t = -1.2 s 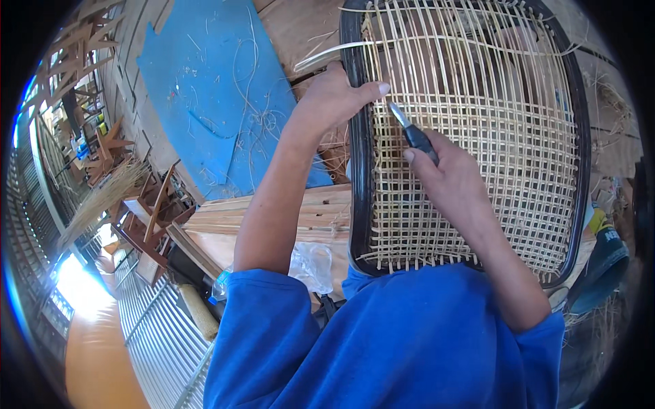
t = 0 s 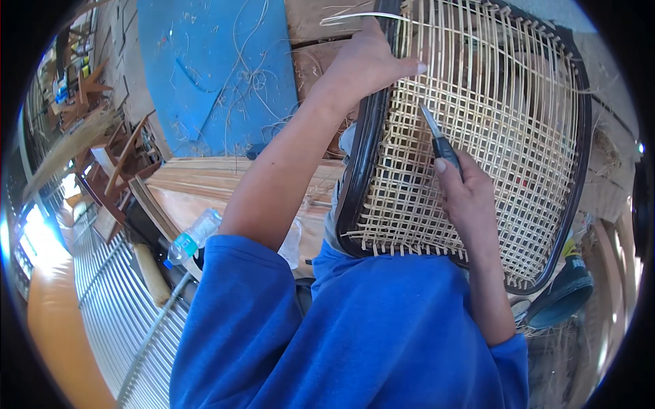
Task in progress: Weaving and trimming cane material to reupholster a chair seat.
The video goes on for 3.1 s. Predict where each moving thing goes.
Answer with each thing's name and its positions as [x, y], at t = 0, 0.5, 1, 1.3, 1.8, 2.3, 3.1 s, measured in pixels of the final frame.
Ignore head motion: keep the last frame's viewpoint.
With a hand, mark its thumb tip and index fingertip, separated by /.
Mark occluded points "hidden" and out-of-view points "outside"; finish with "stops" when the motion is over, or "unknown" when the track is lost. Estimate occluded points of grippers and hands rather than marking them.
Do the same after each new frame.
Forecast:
knife with dark handle: [440, 141] [447, 140] [436, 124] [435, 123] [434, 120] [448, 109] [574, 181]
left hand: [417, 70]/[368, 32] [407, 48]/[367, 20] [409, 67]/[382, 32] [409, 63]/[385, 34] [403, 59]/[390, 40] [395, 40]/[380, 36] [368, 147]/[356, 121]
right hand: [439, 162]/[437, 160] [445, 159]/[443, 156] [436, 143]/[435, 151] [435, 141]/[435, 155] [434, 137]/[431, 145] [441, 139]/[435, 141] [566, 184]/[568, 174]

